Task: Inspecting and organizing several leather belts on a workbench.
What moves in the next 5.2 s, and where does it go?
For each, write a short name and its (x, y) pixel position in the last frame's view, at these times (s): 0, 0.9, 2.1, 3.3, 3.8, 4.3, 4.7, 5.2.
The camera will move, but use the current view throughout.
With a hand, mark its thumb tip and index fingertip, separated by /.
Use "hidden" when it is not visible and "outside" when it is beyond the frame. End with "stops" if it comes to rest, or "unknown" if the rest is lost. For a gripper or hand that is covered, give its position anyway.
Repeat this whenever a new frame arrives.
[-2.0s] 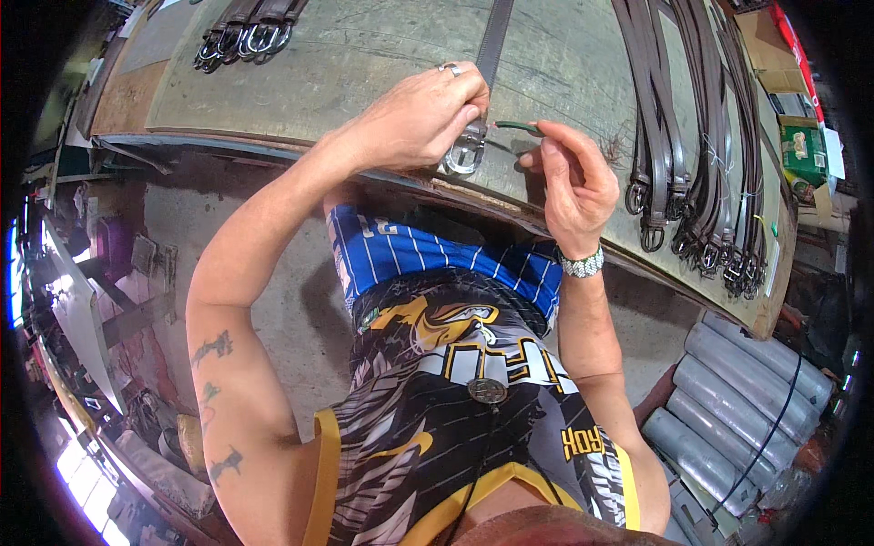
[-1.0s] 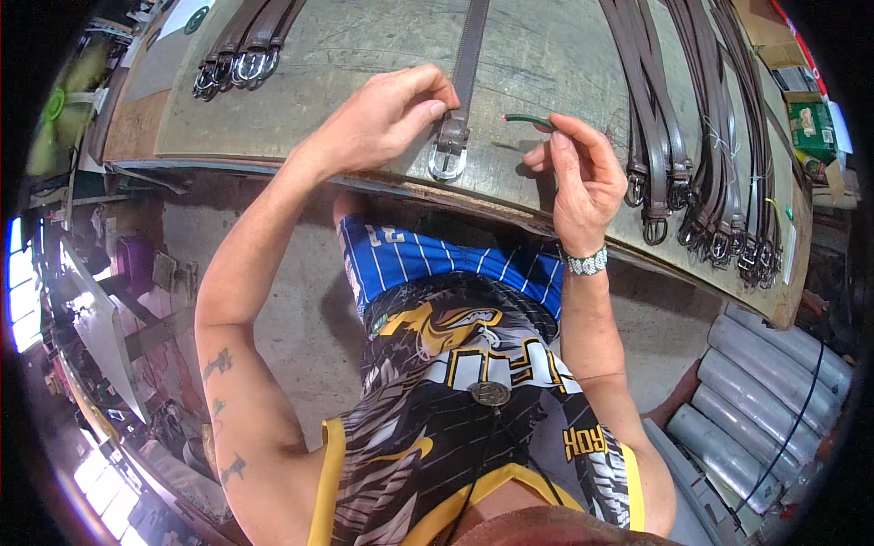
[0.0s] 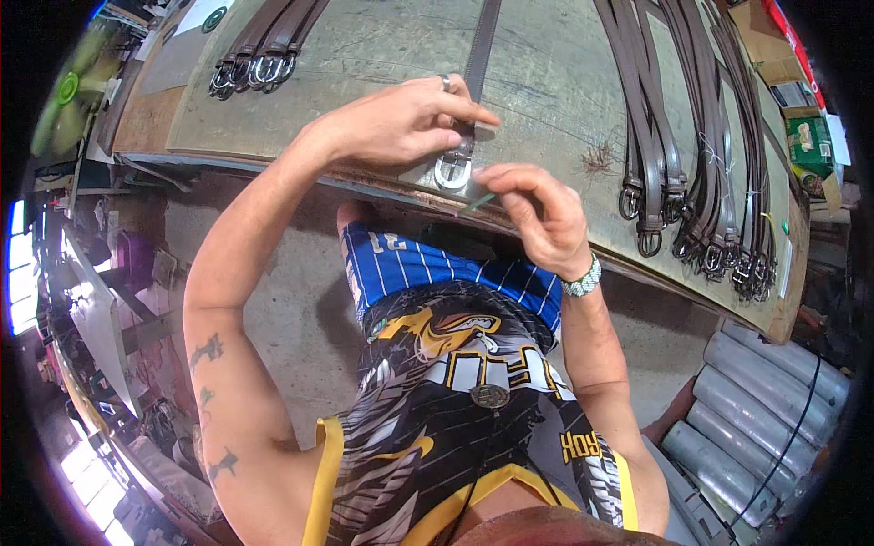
brown leather belt with metal buckle: (481, 48) (504, 47) (503, 59) (502, 42) (504, 43) (500, 46) (501, 46) (507, 40)
smoldering green mosquito coil piece: (477, 203) (490, 196) (526, 147) (548, 124) (526, 125) (519, 126) (521, 126) (588, 134)
left hand: (461, 139)/(483, 125) (502, 132)/(498, 128) (510, 129)/(504, 123) (507, 103)/(503, 106) (507, 100)/(504, 106) (509, 101)/(505, 105) (508, 101)/(506, 105) (509, 86)/(507, 93)
right hand: (505, 193)/(495, 186) (517, 188)/(505, 181) (552, 158)/(548, 144) (573, 135)/(566, 121) (553, 136)/(546, 125) (548, 137)/(541, 125) (548, 137)/(541, 125) (610, 154)/(609, 134)

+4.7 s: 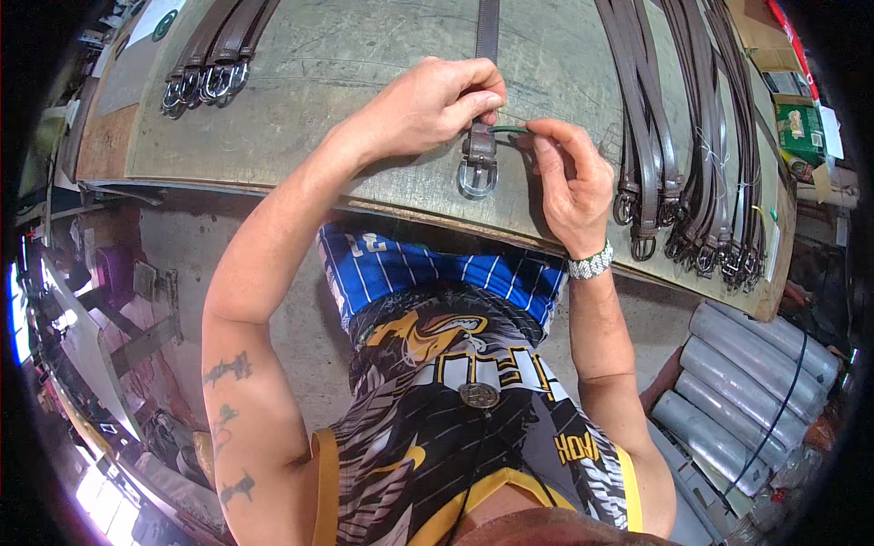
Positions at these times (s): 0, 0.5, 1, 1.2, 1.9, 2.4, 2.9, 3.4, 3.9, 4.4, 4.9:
brown leather belt with metal buckle: (488, 38) (495, 31) (526, 34) (553, 17) (553, 17) (553, 17) (490, 67) (490, 55) (495, 64) (502, 68) (511, 76)
smoldering green mosquito coil piece: (509, 128) (584, 138) (675, 233) (753, 283) (719, 302) (738, 313) (763, 258) (581, 137) stops
left hand: (495, 100)/(492, 102) (496, 83)/(494, 90) (490, 71)/(489, 77) (535, 124)/(532, 121) (542, 142)/(544, 139) (569, 163)/(632, 127) (492, 170)/(452, 142) (474, 173)/(448, 141) (461, 172)/(453, 134) (462, 174)/(440, 149) (443, 118)/(409, 130)
right hand: (540, 140)/(532, 127) (608, 160)/(608, 138) (684, 259)/(694, 244) (749, 300)/(758, 288) (711, 313)/(714, 306) (726, 324)/(728, 316) (754, 282)/(760, 267) (607, 165)/(611, 143) (611, 162)/(611, 141) (606, 162)/(606, 142) (605, 158)/(603, 139)

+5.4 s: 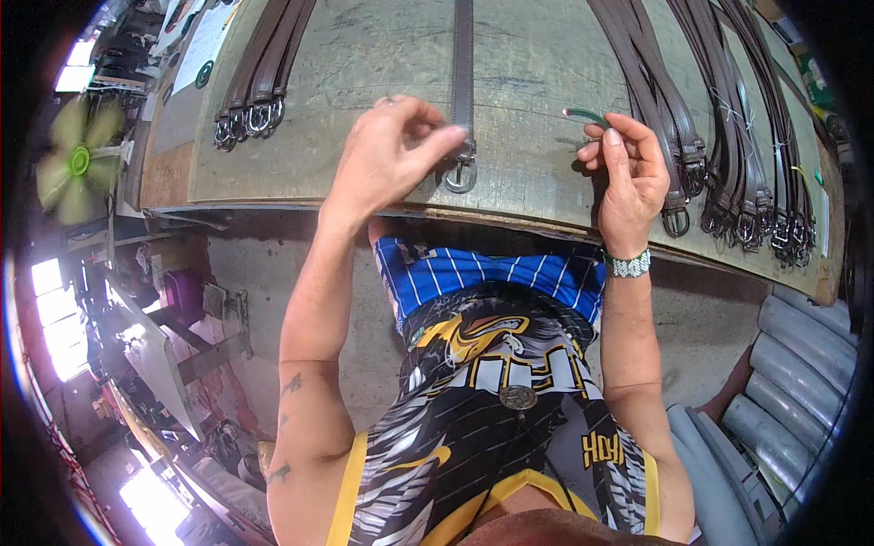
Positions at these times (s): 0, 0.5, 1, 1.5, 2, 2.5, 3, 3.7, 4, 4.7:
brown leather belt with metal buckle: (463, 68) (463, 68) (472, 73) (472, 69) (477, 70) (482, 71) (482, 74) (474, 67) (450, 53) (451, 54)
smoldering green mosquito coil piece: (587, 115) (585, 114) (547, 117) (506, 128) (503, 130) (501, 129) (632, 117) (667, 140) stops
left hand: (440, 123)/(433, 126) (477, 130)/(468, 125) (478, 126)/(469, 125) (481, 125)/(471, 124) (480, 125)/(470, 124) (478, 123)/(469, 124) (464, 100)/(459, 103) (475, 185)/(438, 147) (412, 159)/(379, 140) (437, 171)/(424, 164)
right hand: (611, 134)/(606, 114) (608, 134)/(605, 115) (575, 130)/(570, 113) (539, 131)/(529, 119) (535, 133)/(525, 122) (532, 135)/(524, 121) (654, 144)/(658, 124) (679, 167)/(686, 151) stops

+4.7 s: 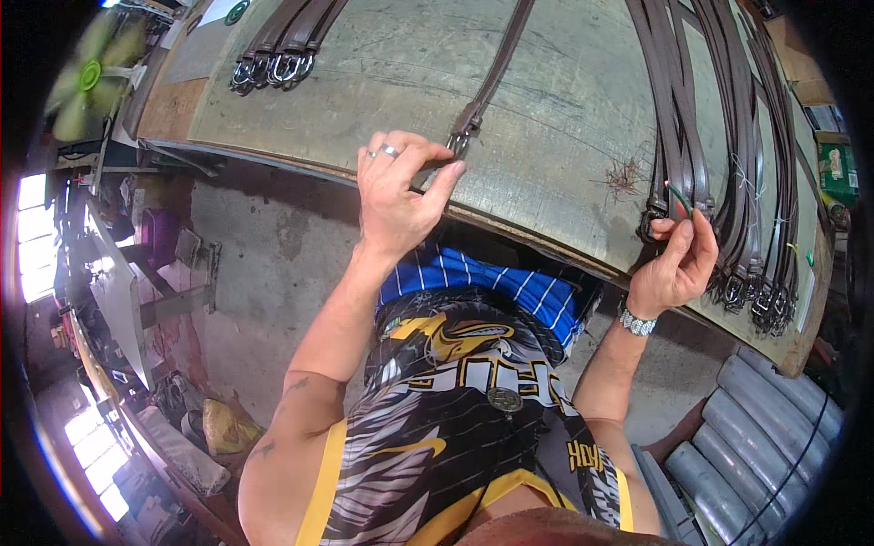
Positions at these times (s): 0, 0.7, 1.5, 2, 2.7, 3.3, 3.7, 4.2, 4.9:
brown leather belt with metal buckle: (503, 57) (511, 30) outside (430, 77) (267, 43) outside outside outside outside
smoldering green mosquito coil piece: (680, 197) (678, 202) (674, 168) outside hidden outside outside stops
left hand: (456, 169)/(446, 159) (441, 151)/(431, 153) (404, 87)/(410, 100) (410, 206)/(395, 179) (305, 214)/(279, 204) (255, 46)/(239, 47) (260, 38)/(249, 40) (265, 76)/(248, 60) (276, 63)/(257, 34)
right hand: (686, 225)/(695, 210) (683, 224)/(693, 210) (675, 185)/(673, 159) (496, 2)/outside unknown

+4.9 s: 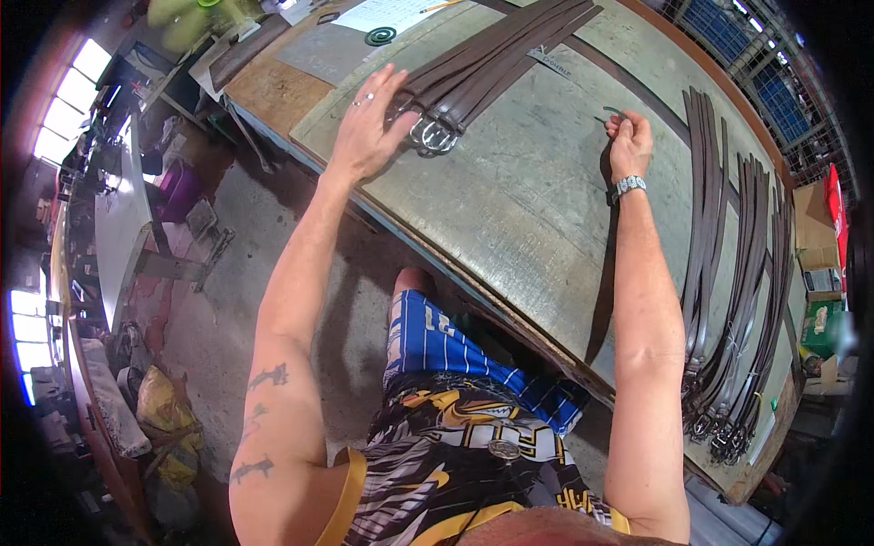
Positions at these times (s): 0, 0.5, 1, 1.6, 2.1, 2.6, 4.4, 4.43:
brown leather belt with metal buckle: (701, 253) (701, 253) (701, 253) (701, 253) (701, 253) (701, 253) (606, 170) (602, 174)
smoldering green mosquito coil piece: (613, 109) (621, 119) (727, 239) (684, 517) (728, 454) (727, 437) (723, 424) (724, 423)
left hand: (418, 117)/(413, 79) (442, 146)/(434, 83) (448, 136)/(449, 103) (464, 127)/(470, 105) outside outside (445, 295)/(481, 240) (452, 303)/(486, 242)
right hand: (627, 120)/(622, 114) (632, 127)/(627, 120) (739, 256)/(733, 240) (680, 526)/(688, 520) (719, 465)/(728, 458) (718, 442)/(723, 444) (716, 433)/(724, 431) (716, 434)/(723, 431)

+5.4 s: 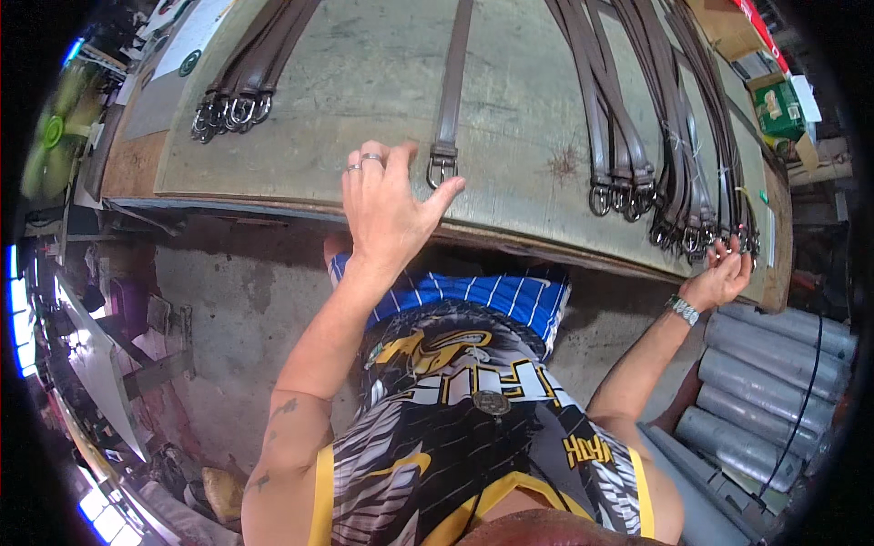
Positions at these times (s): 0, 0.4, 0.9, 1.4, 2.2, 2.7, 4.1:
brown leather belt with metal buckle: (453, 75) (479, 113) (487, 94) (488, 107) (485, 108) (486, 109) (510, 48)
smoldering green mosquito coil piece: (739, 239) (666, 182) (605, 197) (568, 171) (502, 170) (499, 173) (657, 198)
left hand: (452, 181)/(415, 146) (482, 221)/(458, 195) (482, 173)/(487, 157) (479, 159)/(475, 158) (487, 152)/(477, 151) (486, 154)/(479, 152) (533, 129)/(531, 117)
right hand: (736, 252)/(743, 252) (678, 206)/(680, 189) (623, 218)/(623, 198) (591, 188)/(588, 168) (527, 179)/(519, 166) (525, 181)/(517, 168) (662, 215)/(666, 203)

